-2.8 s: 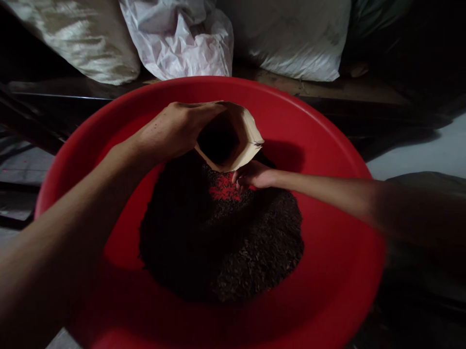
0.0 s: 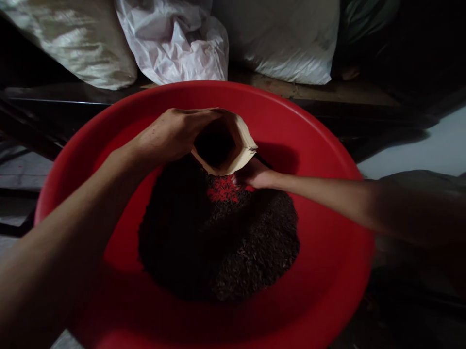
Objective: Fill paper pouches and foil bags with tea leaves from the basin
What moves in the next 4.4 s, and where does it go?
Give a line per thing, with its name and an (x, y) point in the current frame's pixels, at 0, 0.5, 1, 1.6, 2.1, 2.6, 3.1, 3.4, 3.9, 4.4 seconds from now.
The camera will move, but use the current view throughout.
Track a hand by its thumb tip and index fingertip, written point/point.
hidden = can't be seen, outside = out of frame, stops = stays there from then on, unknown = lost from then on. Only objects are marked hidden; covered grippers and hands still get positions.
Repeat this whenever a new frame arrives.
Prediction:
red foil-and-paper pouch: (223, 142) (224, 142) (224, 144) (222, 145) (223, 145) (218, 141) (224, 149) (219, 146) (220, 145) (212, 148)
dark loose tea leaves: (218, 237) (218, 237) (218, 237) (234, 215) (225, 193) (223, 237) (223, 237) (204, 215) (206, 228) (228, 143)
right hand: (230, 183)/(232, 179) (236, 174)/(231, 172) (252, 199)/(259, 196) (248, 234)/(249, 225) (223, 208)/(212, 193) (279, 108)/(270, 114) (239, 180)/(234, 174) (204, 222)/(197, 203) (201, 253)/(184, 232) (223, 147)/(208, 123)

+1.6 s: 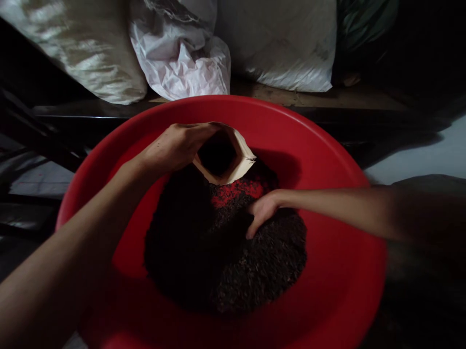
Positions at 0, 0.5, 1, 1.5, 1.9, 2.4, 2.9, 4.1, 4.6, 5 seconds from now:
red foil-and-paper pouch: (223, 155) (225, 155) (219, 152) (225, 159) (220, 156) (221, 155) (214, 158) (220, 146) stops
dark loose tea leaves: (237, 223) (227, 201) (226, 245) (226, 245) (208, 223) (209, 236) (228, 153) (230, 248) (173, 210) (194, 226)
left hand: (200, 142)/(225, 131) (202, 144)/(228, 133) (201, 140)/(225, 126) (200, 143)/(227, 131) (198, 143)/(224, 130) (200, 141)/(226, 129) (207, 143)/(229, 126) (198, 139)/(210, 112) stops
right hand: (250, 242)/(252, 233) (224, 217)/(215, 201) (278, 118)/(269, 124) (241, 187)/(236, 181) (207, 230)/(200, 211) (203, 261)/(188, 240) (224, 157)/(209, 136) unknown

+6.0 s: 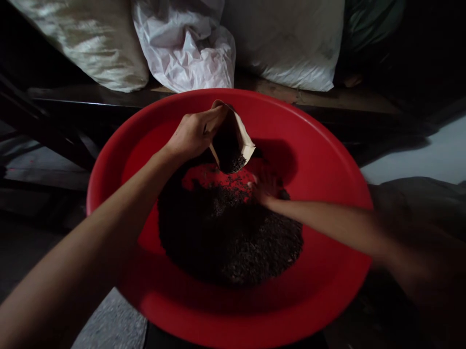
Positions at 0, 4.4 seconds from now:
red foil-and-paper pouch: (231, 140) (216, 129)
left hand: (217, 129)/(227, 109) (187, 100)/(195, 91)

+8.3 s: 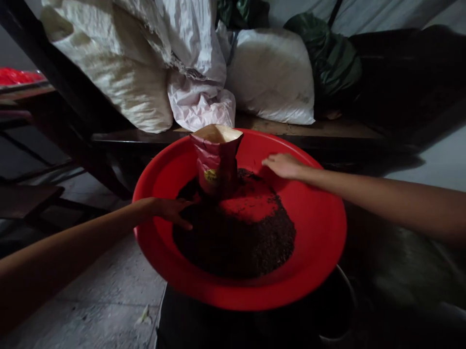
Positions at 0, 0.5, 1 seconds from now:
dark loose tea leaves: (233, 238) (228, 248) (230, 246)
left hand: (191, 231)/(195, 203) (204, 256)/(215, 224) (236, 232)/(228, 221)
right hand: (259, 162)/(266, 168) (246, 233)/(252, 227) (242, 224)/(244, 229)

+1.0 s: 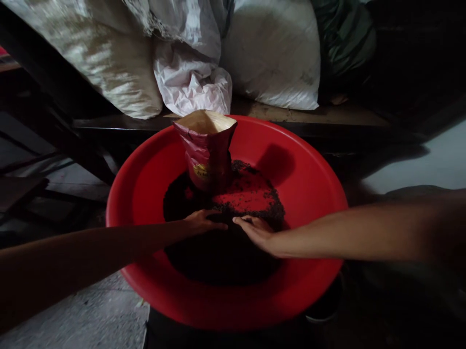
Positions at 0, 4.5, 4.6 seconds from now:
dark loose tea leaves: (222, 238) (202, 172) (203, 166)
left hand: (227, 225)/(221, 213) (187, 162)/(197, 164) (184, 154)/(195, 155)
right hand: (234, 217)/(237, 222) (194, 164)/(198, 156) (192, 156)/(196, 147)

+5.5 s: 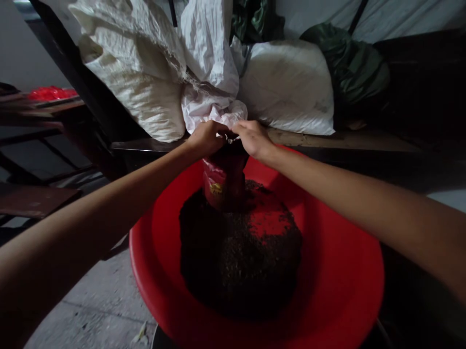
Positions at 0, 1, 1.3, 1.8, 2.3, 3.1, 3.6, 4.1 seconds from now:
red foil-and-paper pouch: (224, 174) (227, 184) (228, 192) (228, 179) (228, 181) (230, 189) (235, 185) (233, 184)
dark loose tea leaves: (237, 257) (237, 257) (237, 257) (269, 158) (234, 256) (234, 256) (260, 147) (235, 257)

